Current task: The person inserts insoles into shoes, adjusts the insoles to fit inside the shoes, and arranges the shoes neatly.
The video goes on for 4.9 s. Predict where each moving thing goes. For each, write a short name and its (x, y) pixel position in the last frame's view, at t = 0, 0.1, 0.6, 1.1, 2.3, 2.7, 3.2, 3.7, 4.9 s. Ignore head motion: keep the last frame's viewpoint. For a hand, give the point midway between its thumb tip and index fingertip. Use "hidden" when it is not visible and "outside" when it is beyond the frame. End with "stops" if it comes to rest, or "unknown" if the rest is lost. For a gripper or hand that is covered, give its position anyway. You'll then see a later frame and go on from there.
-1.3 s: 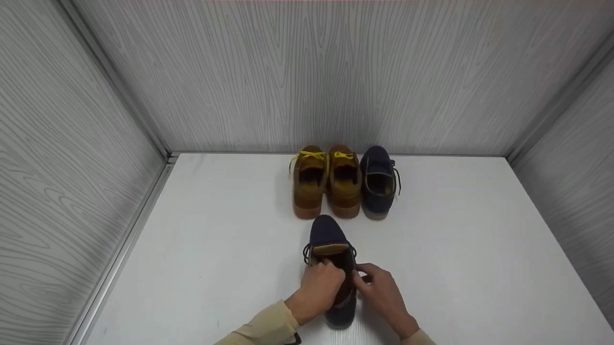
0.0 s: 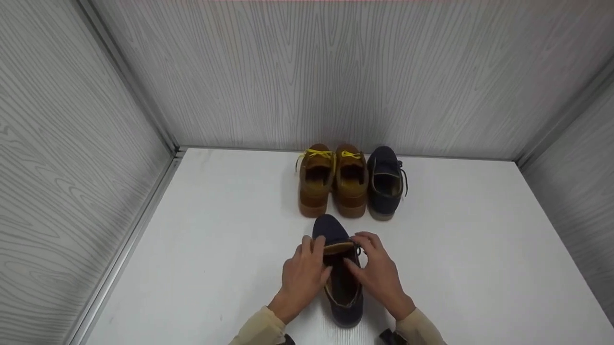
navy blue shoe: (338, 268) (338, 269) (337, 268) (337, 268) (339, 268) (337, 269) (337, 269) (346, 270) (433, 232)
left hand: (323, 249) (321, 251) (325, 257) (326, 259) (328, 257) (311, 262) (323, 272) (329, 271) (337, 241)
right hand: (344, 245) (343, 247) (342, 256) (343, 258) (343, 258) (350, 256) (351, 263) (362, 261) (450, 236)

